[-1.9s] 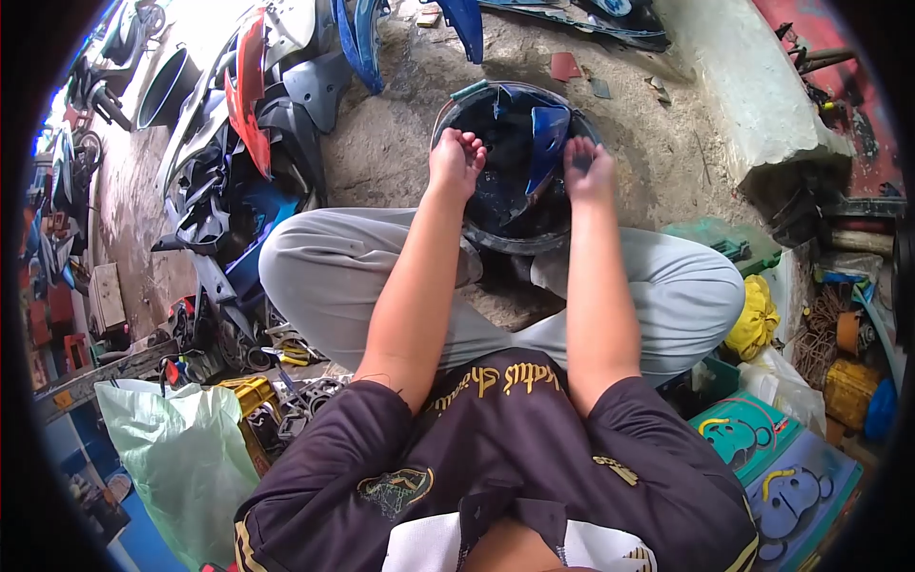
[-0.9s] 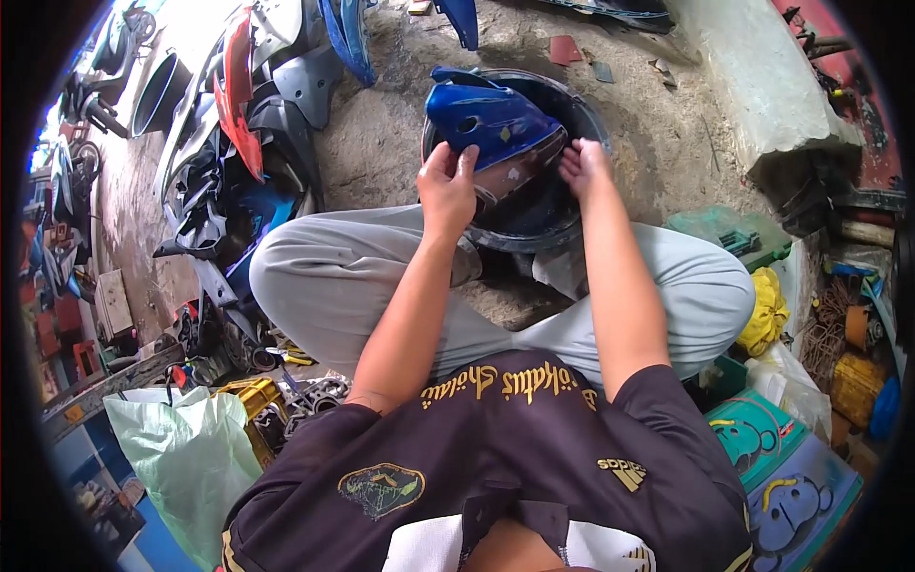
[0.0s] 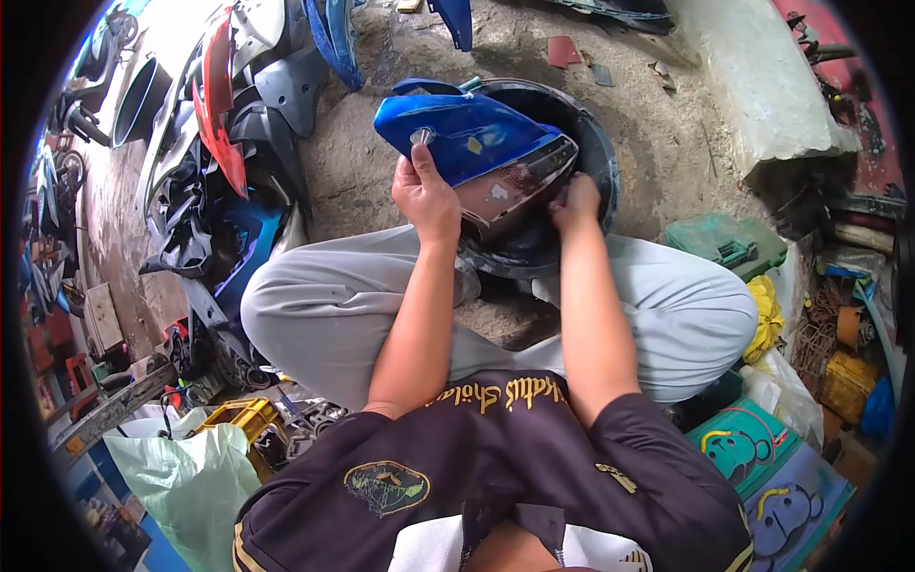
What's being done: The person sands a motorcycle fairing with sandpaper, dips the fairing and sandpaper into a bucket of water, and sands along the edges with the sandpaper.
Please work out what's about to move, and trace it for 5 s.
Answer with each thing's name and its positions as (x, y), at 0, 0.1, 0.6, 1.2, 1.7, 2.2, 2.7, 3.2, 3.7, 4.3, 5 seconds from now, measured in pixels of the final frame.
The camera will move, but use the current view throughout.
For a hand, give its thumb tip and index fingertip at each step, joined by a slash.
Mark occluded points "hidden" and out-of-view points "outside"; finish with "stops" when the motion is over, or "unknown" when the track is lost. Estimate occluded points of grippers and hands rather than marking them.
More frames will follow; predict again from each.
blue motorcycle fairing with visor: (486, 152) (487, 154) (489, 150) (489, 156) (498, 140) (537, 160) (527, 136) (535, 132) (531, 125) (523, 118) (528, 108)
left hand: (415, 144)/(434, 142) (416, 148)/(436, 147) (468, 158)/(455, 128) (465, 135)/(374, 121) (420, 129)/(326, 140) (459, 141)/(396, 141) (444, 147)/(389, 144) (517, 162)/(495, 82) (518, 174)/(489, 66) (517, 149)/(486, 70) (517, 176)/(520, 99)
right hand: (572, 171)/(563, 168) (588, 153)/(578, 160) (552, 157)/(552, 162) (541, 163)/(560, 147) (588, 109)/(602, 93) (599, 140)/(613, 91) (584, 138)/(593, 86) (577, 127)/(604, 78) (577, 131)/(613, 76) (603, 107)/(636, 90) (619, 106)/(640, 87)

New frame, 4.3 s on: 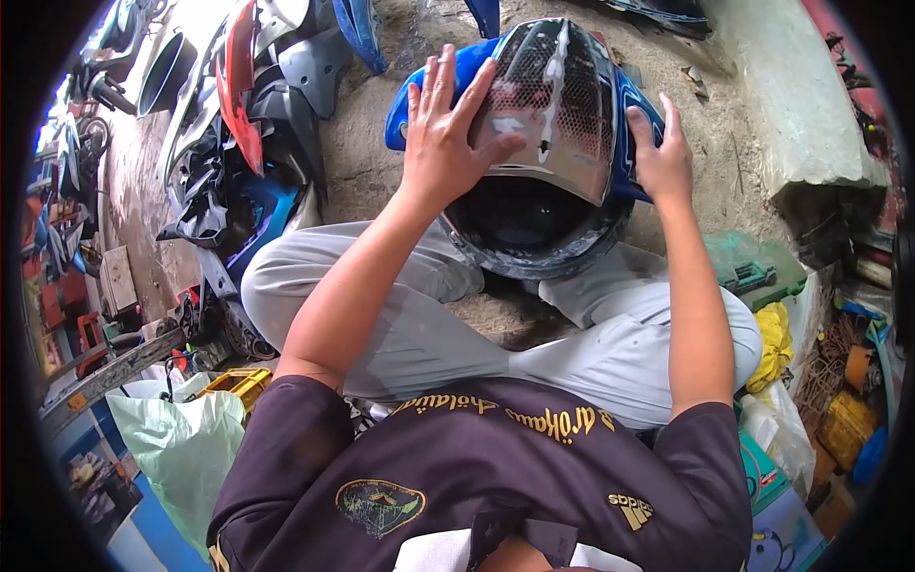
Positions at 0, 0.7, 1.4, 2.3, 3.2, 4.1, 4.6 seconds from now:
blue motorcycle fairing with visor: (538, 114) (545, 105) (526, 98) stops
left hand: (524, 148)/(494, 64) (523, 176)/(529, 96) (513, 155)/(520, 131) (496, 134)/(490, 66) (484, 108)/(465, 66) (449, 82)/(449, 58) (448, 84)/(448, 62)
right hand: (621, 109)/(661, 94) (639, 110)/(664, 91) (629, 118)/(643, 89) (653, 107)/(640, 135) (536, 231)/(543, 224) (517, 187)/(519, 179) (520, 182)/(520, 179)

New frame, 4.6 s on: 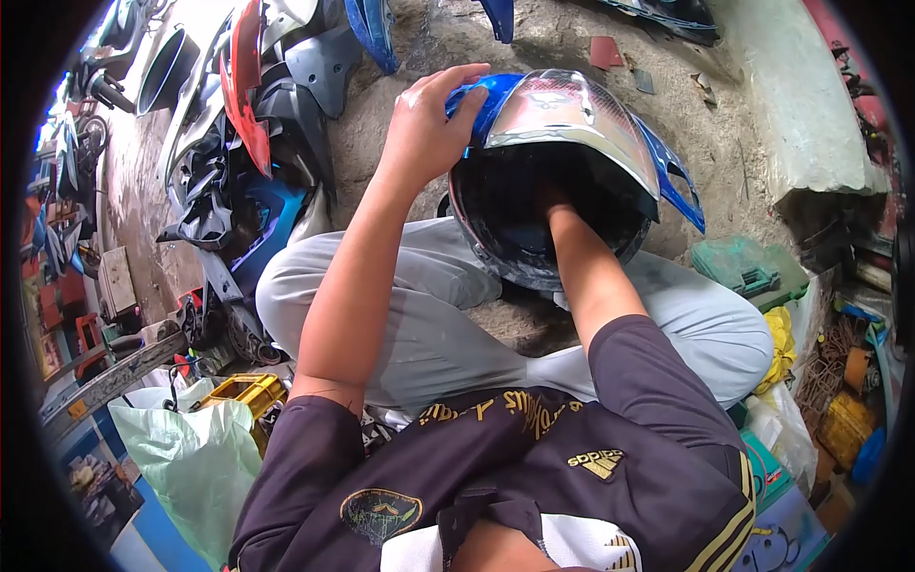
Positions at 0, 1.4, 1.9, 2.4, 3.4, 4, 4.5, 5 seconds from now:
blue motorcycle fairing with visor: (565, 114) (563, 116) (568, 112) (580, 113) (629, 132) (591, 122) (582, 118) (572, 187)
red sandpaper piece: hidden hidden (525, 218) (589, 210) (644, 215) (649, 217) (725, 186) (670, 190)
left hand: (482, 90)/(481, 66) (493, 102)/(488, 78) (493, 97)/(488, 76) (491, 99)/(487, 79) (600, 177)/(612, 132) (585, 221)/(588, 208) (599, 137)/(595, 145) (539, 154)/(546, 160)
right hand: (533, 187)/(533, 184) (538, 237)/(546, 221) (541, 216)/(533, 193) (612, 218)/(606, 190) (642, 198)/(632, 192) (666, 196)/(663, 185) (722, 169)/(732, 181) (673, 185)/(666, 177)

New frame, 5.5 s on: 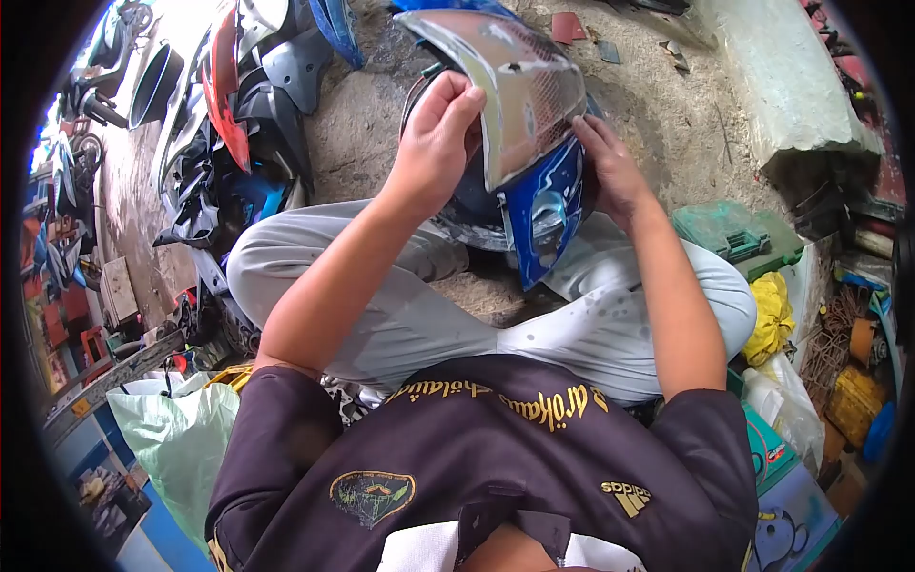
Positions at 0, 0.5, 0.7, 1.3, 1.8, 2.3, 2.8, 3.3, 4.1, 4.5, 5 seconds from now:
blue motorcycle fairing with visor: (522, 114) (527, 114) (535, 121) (524, 164) (526, 188) (523, 187) (519, 189) (516, 179) stops
red sandpaper piece: hidden hidden hidden (601, 218) (550, 241) (550, 230) (537, 241) (534, 240) (521, 222) (556, 230) (524, 218)
left hand: (477, 91)/(480, 95) (511, 136)/(494, 111) (502, 123)/(487, 102) (520, 174)/(486, 88) (499, 180)/(525, 161) (522, 176)/(545, 148) (511, 176)/(522, 146) (522, 187)/(527, 140) (524, 188)/(525, 145) stops
right hand: (567, 122)/(563, 118) (555, 151)/(584, 132) (578, 158)/(598, 136) (585, 221)/(605, 192) (537, 247)/(553, 230) (548, 247)/(553, 227) (536, 248)/(535, 222) (521, 235)/(528, 210) (523, 233)/(520, 222) (559, 214)/(562, 196) (524, 229)/(523, 216)

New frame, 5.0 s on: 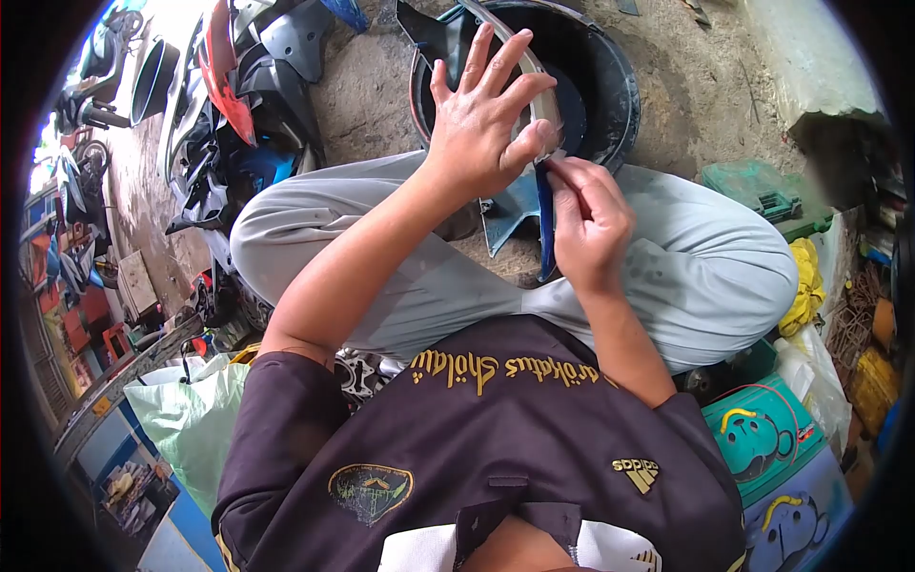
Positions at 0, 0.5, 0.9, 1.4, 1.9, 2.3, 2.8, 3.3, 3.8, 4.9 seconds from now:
red sandpaper piece: (553, 163) (548, 167) (546, 166) (548, 167) (552, 166) (538, 174) (541, 172) stops

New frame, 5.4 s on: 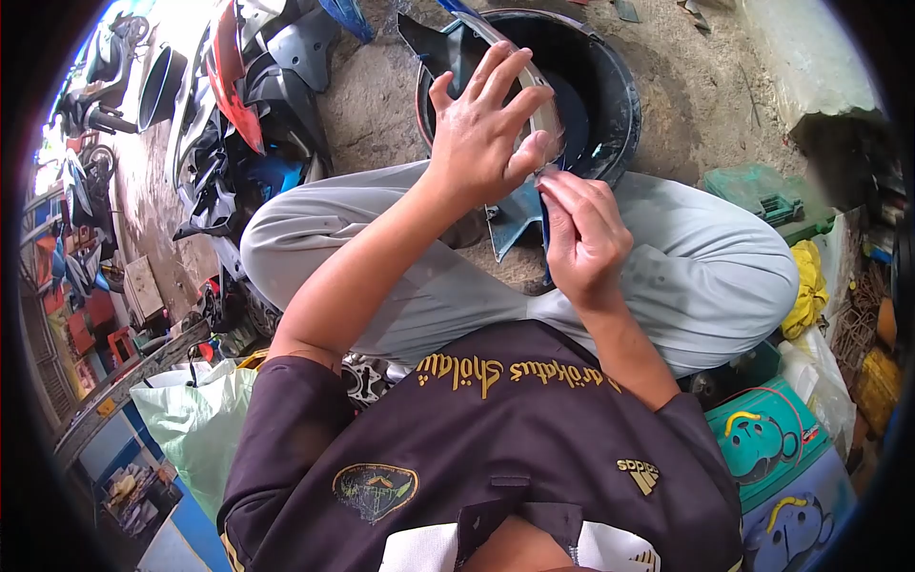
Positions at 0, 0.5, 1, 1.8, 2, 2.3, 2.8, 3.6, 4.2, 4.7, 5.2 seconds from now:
red sandpaper piece: (546, 177) (547, 178) (547, 176) (544, 178) (544, 179) (549, 175) (527, 190) (551, 171) (552, 170) (537, 181) (539, 179)
right hand: (547, 193)/(546, 176) (550, 192)/(548, 176) (544, 194)/(542, 178) (546, 195)/(545, 181) (545, 196)/(544, 180) (547, 189)/(548, 174) (532, 203)/(529, 189) (550, 189)/(551, 172) (551, 187)/(550, 172) (540, 198)/(540, 179) (543, 198)/(539, 180)

